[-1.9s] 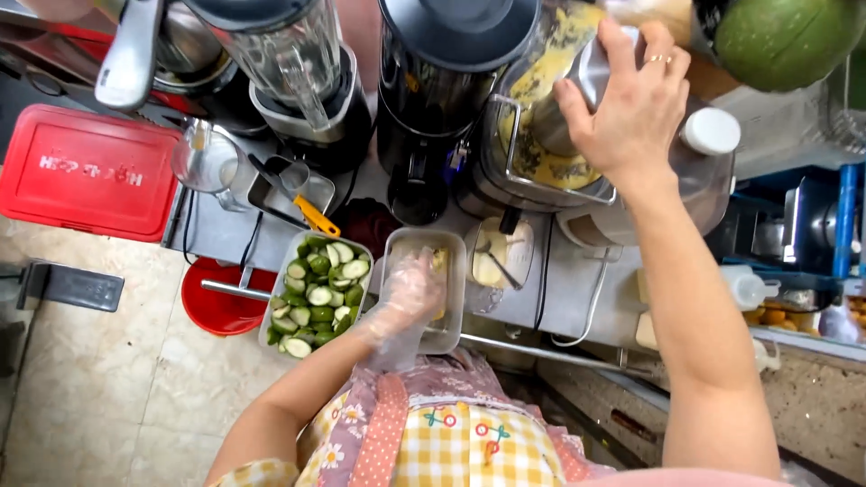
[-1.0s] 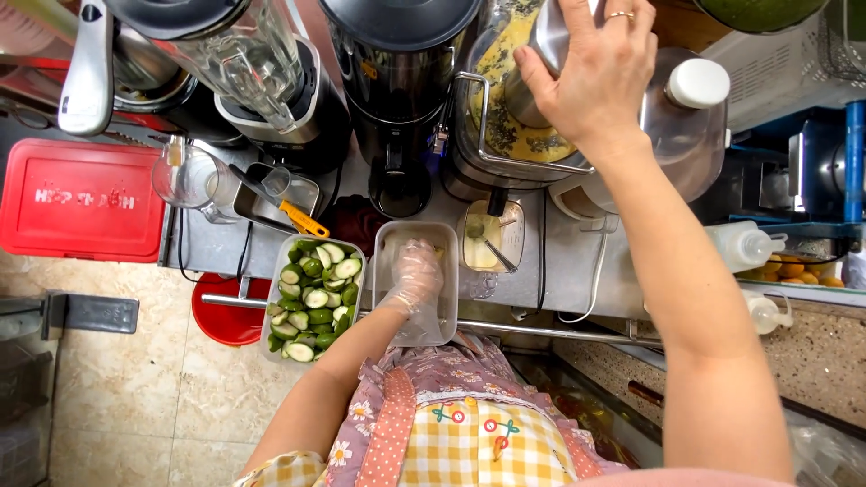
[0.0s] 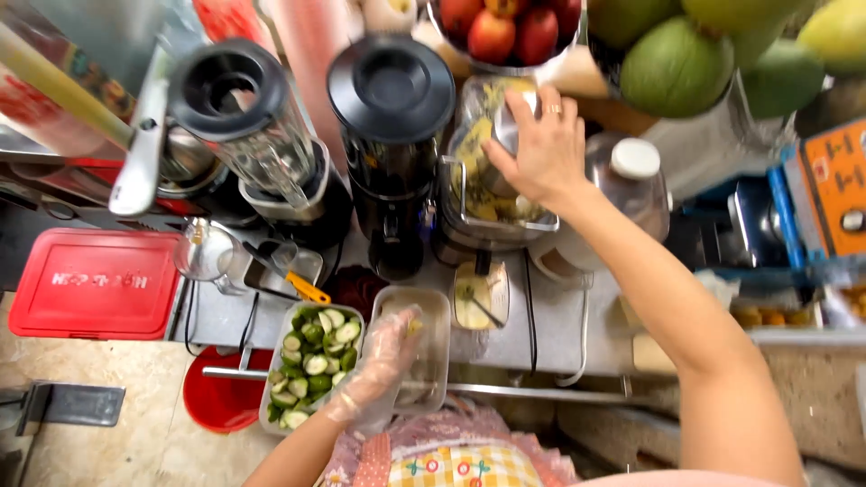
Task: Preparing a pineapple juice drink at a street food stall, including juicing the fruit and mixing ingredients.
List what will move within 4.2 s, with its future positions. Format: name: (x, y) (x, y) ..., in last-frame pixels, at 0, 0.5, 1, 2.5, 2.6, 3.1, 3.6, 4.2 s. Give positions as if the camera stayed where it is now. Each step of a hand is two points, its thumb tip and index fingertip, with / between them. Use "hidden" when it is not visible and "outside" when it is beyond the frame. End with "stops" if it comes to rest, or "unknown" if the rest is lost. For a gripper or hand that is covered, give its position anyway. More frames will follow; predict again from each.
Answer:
black juicer pusher with steel cap: (518, 124) (683, 19) (770, 18) (536, 107) (534, 108) (528, 118) (527, 132) (520, 133)
handful of pineapple pieces: (410, 326) (530, 130) hidden hidden hidden hidden hidden hidden
clear plastic glove: (379, 363) (469, 188) (507, 173) (397, 316) (393, 319) (382, 330) (383, 326) (373, 309)
left hand: (416, 331)/(417, 309) (557, 147)/(551, 98) (599, 131)/(622, 102) (438, 269)/(436, 243) (435, 272)/(432, 247) (419, 279)/(415, 256) (417, 284)/(417, 261) (396, 292)/(388, 264)
right hand: (490, 144)/(512, 87) outside (837, 34)/outside (496, 124)/(531, 66) (494, 127)/(529, 69) (492, 137)/(523, 84) (495, 154)/(521, 107) (489, 150)/(514, 103)

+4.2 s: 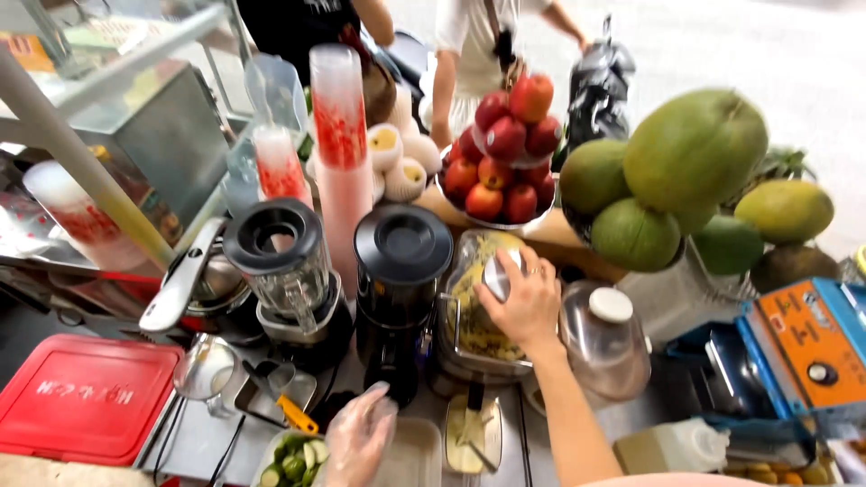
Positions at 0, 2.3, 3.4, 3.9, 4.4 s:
black juicer pusher with steel cap: (503, 275) (509, 278) (665, 246) (551, 255) (539, 252)
clear plastic glove: (359, 437) outside (486, 303) (445, 345) (381, 430)
left hand: (384, 420)/(379, 389) outside/(294, 481) (534, 285)/(538, 273) (480, 315)/(470, 277) (415, 406)/(412, 370)
right hand: (477, 287)/(498, 251) (485, 288)/(506, 252) (723, 220)/(769, 181) (574, 219)/(606, 173) (558, 194)/(591, 164)

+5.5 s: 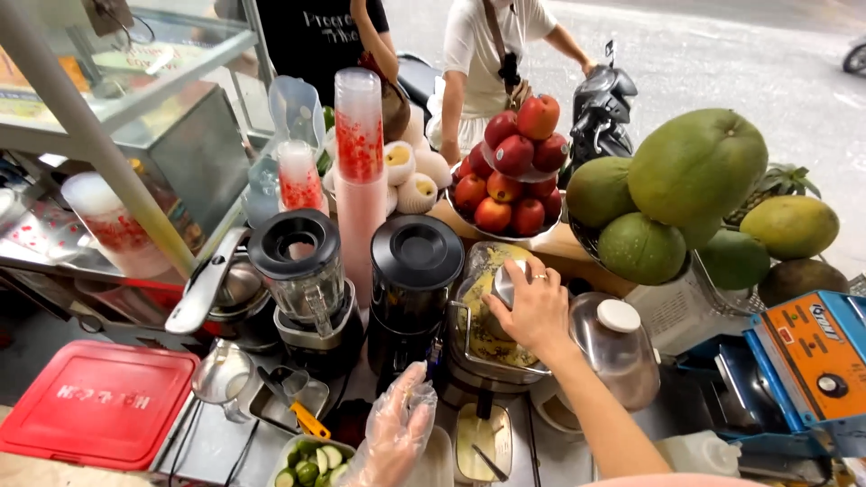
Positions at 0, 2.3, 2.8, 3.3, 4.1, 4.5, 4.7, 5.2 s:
black juicer pusher with steel cap: (514, 284) (532, 281) stops
clear plastic glove: (395, 433) outside (264, 451) (258, 462) (266, 451) (256, 432) (306, 395) (319, 390)
left hand: (426, 407)/(418, 370) outside/(245, 469) (236, 398)/(277, 382) (258, 396)/(274, 410) (296, 432)/(317, 415) (262, 408)/(298, 394) (210, 427)/(240, 408) (284, 421)/(274, 371)

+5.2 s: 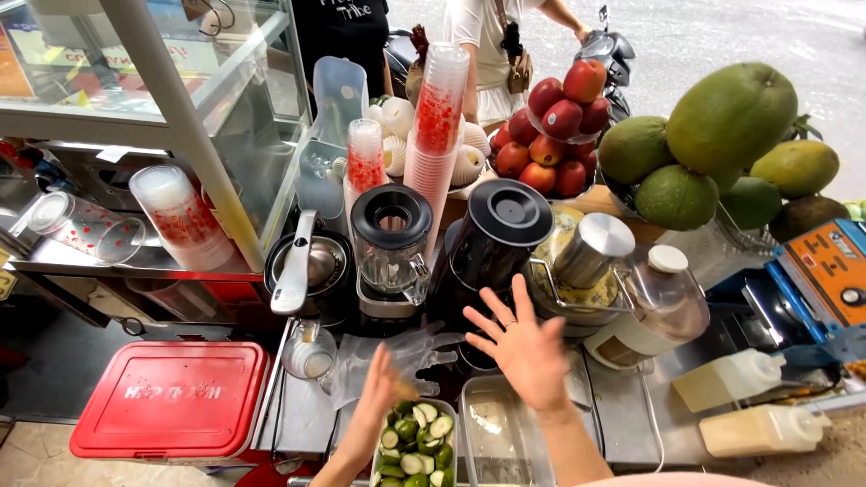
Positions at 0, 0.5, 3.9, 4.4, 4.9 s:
left hand: (402, 387)/(375, 345) outside unknown
right hand: (524, 328)/(522, 278) outside unknown

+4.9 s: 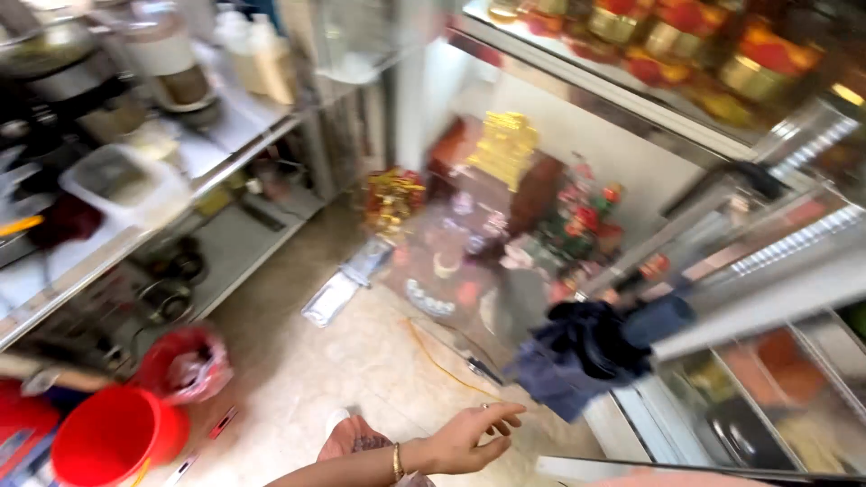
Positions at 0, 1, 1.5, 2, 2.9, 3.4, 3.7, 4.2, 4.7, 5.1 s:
clear rectangular plastic tub: (114, 180) (156, 128) (158, 171) (126, 293) (109, 249) stops
dark red cloth: (65, 221) (65, 221) (65, 221) (155, 164) (297, 122) hidden hidden hidden hidden hidden
left hand: (507, 446)/(524, 409) (253, 244)/(233, 248) (194, 251)/(198, 248) (159, 330)/(159, 336) (207, 149)/(178, 133) outside outside outside outside (2, 20)/outside

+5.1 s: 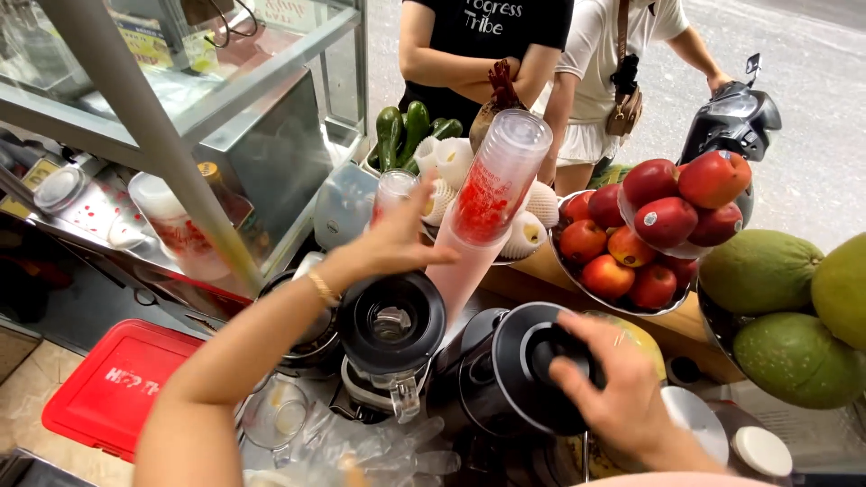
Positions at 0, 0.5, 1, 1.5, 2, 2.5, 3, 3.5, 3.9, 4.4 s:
clear plastic cup with red print: (501, 176) (493, 181) (760, 23) outside outside (824, 455) outside outside outside outside
left hand: (452, 252)/(428, 161) (491, 257)/(483, 187) (488, 254)/(470, 182) outside (785, 479)/(761, 363) (789, 443)/(769, 347) outside/(820, 483) outside outside outside
right hand: (560, 356)/(570, 309) (486, 135)/(532, 88) outside/(826, 186) outside outside outside outside outside outside outside

